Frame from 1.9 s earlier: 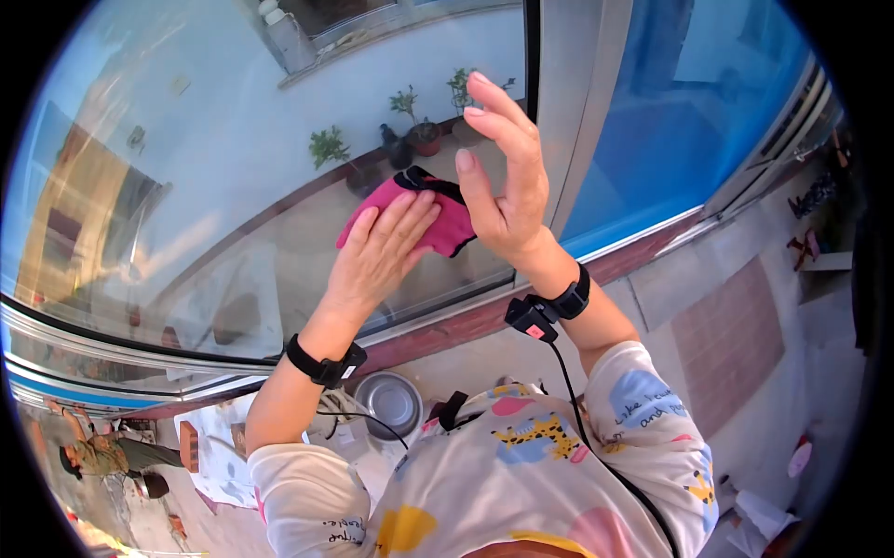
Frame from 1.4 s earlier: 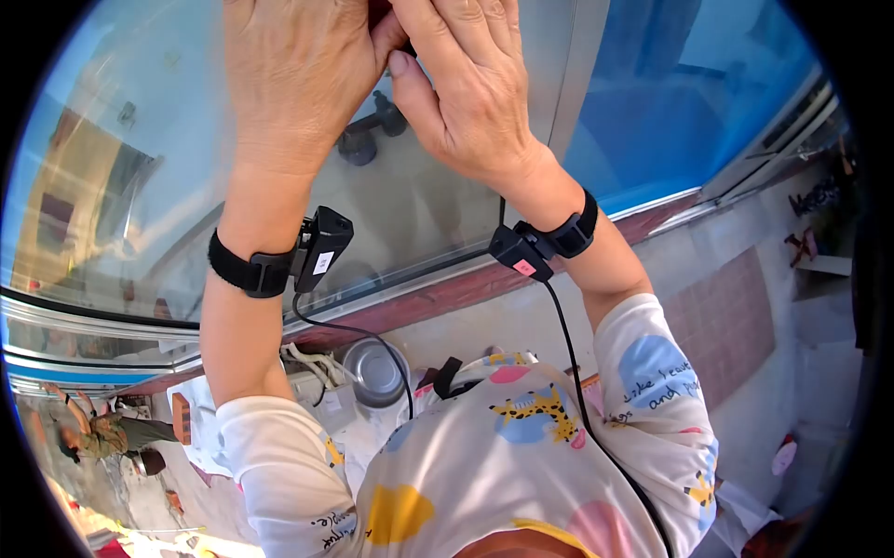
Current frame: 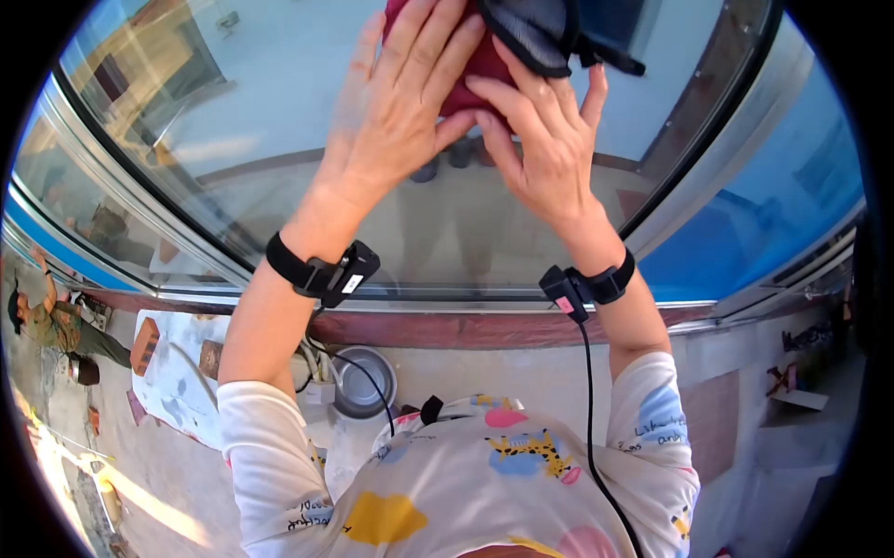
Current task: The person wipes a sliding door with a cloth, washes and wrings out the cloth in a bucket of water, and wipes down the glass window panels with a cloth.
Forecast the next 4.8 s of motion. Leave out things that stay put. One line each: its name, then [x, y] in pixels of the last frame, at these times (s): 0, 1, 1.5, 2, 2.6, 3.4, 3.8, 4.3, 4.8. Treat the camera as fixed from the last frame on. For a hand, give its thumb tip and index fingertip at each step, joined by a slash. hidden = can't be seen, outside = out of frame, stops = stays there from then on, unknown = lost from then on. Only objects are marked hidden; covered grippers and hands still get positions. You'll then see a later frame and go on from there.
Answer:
pink cloth with black trim: [489, 45] outside [299, 244] [266, 247] [221, 252] [280, 270] [300, 291] [421, 296] [372, 277]
left hand: [472, 62]/outside outside [314, 277]/[300, 248] unknown

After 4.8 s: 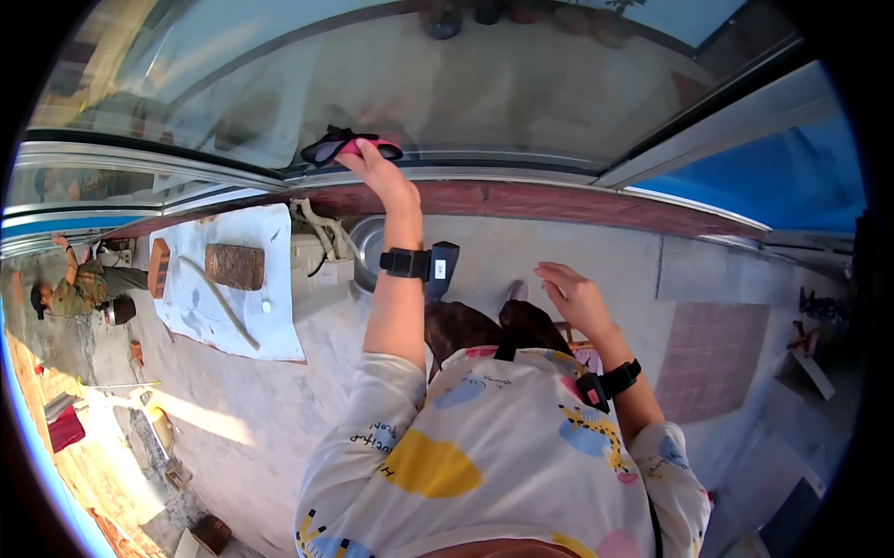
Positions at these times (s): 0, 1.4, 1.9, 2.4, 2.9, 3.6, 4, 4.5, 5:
pink cloth with black trim: [351, 148] [589, 166] [669, 152] [598, 190] [645, 161] [822, 119] [708, 146] hidden hidden
left hand: [342, 140]/[321, 149] [559, 168]/[597, 171] [639, 150]/[679, 162] [582, 195]/[605, 192] [624, 179]/[655, 178] unknown
right hand: [546, 282]/[538, 270] [587, 306]/[584, 294] [592, 303]/[591, 292] [622, 317]/[621, 306] [622, 308]/[621, 296] [631, 306]/[630, 295] [650, 293]/[652, 278] unknown

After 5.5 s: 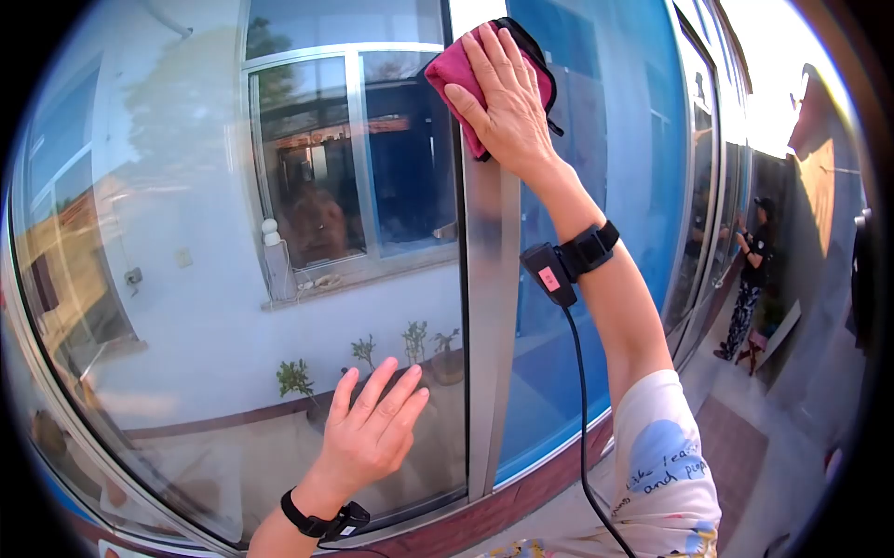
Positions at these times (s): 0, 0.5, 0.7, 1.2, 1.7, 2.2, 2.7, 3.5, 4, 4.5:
pink cloth with black trim: [486, 84] [480, 43] [456, 9] outside [471, 46] [486, 185] [492, 318] [483, 357] [475, 283] [487, 457]
left hand: [397, 421]/[420, 400] [496, 369]/[520, 332] [504, 342]/[509, 293] [507, 348]/[505, 295] [506, 348]/[506, 296] [505, 346]/[504, 293] [513, 419]/[511, 397] [339, 512]/[340, 500] [662, 556]/[690, 514] [658, 464]/[653, 465]
right hand: [451, 116]/[471, 57] [457, 28]/outside [432, 32]/[437, 6] outside [449, 45]/outside outside [481, 346]/[472, 307] [454, 394]/[465, 362] [458, 306]/[473, 259] [466, 468]/[471, 448]

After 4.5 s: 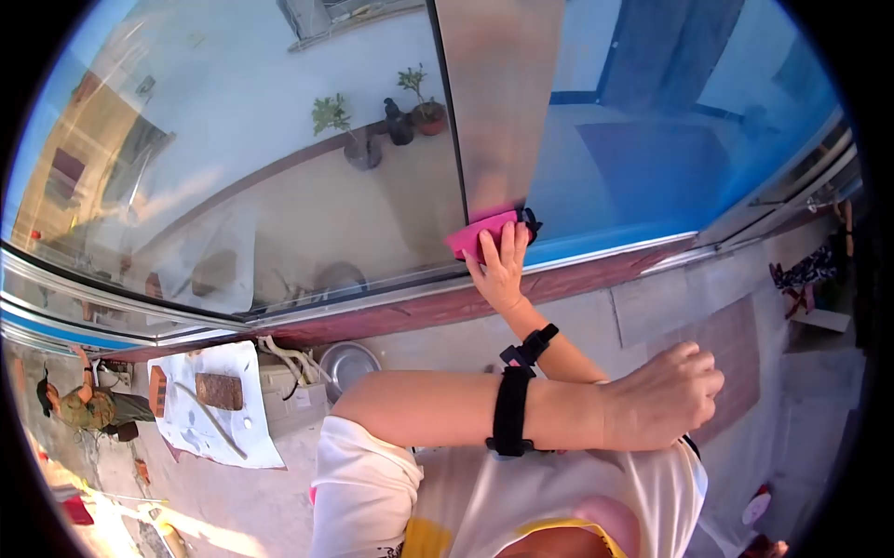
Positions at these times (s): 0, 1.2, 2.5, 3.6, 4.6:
pink cloth with black trim: [492, 234] [481, 241] [608, 229] [391, 294] [457, 273]
left hand: [677, 414]/[671, 412] [316, 387]/[321, 378] [351, 424]/[351, 418] [273, 445]/[277, 440] [311, 465]/[313, 459]
right hand: [464, 240]/[471, 218] [483, 247]/[501, 251] [604, 225]/[619, 231] [369, 294]/[385, 290] [464, 264]/[472, 269]

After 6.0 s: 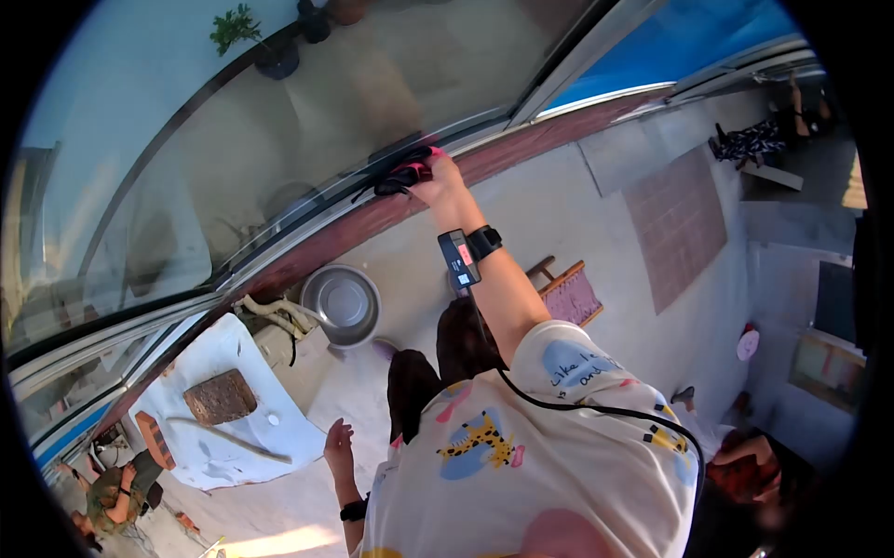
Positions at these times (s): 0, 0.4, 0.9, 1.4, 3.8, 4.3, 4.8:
pink cloth with black trim: [408, 170] [536, 113] [520, 115] outside hidden hidden outside
left hand: [345, 428]/[342, 419] [379, 397]/[375, 387] [380, 395]/[377, 385] [366, 389]/[363, 379] unknown
right hand: [430, 151]/[422, 141] [539, 109]/[544, 92] [521, 105]/[534, 95] [564, 32]/[590, 4] unknown

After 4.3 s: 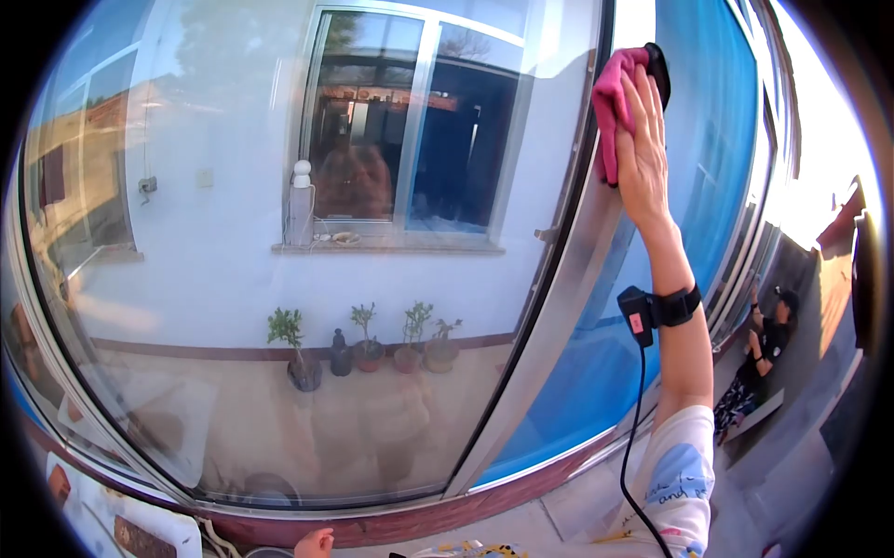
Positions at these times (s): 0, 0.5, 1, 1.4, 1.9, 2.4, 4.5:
pink cloth with black trim: [627, 105] [530, 396] [597, 170] [552, 297] [519, 327] [478, 261] hidden
left hand: [334, 532]/[332, 523] [323, 548]/[323, 540] [338, 520]/[341, 508] [315, 548]/[318, 538] outside/[293, 553] [299, 557]/[298, 547] unknown
right hand: [629, 103]/[631, 57] [513, 393]/[513, 373] [580, 220]/[593, 173] [543, 280]/[544, 235] [499, 322]/[521, 276] [462, 256]/[470, 193] unknown

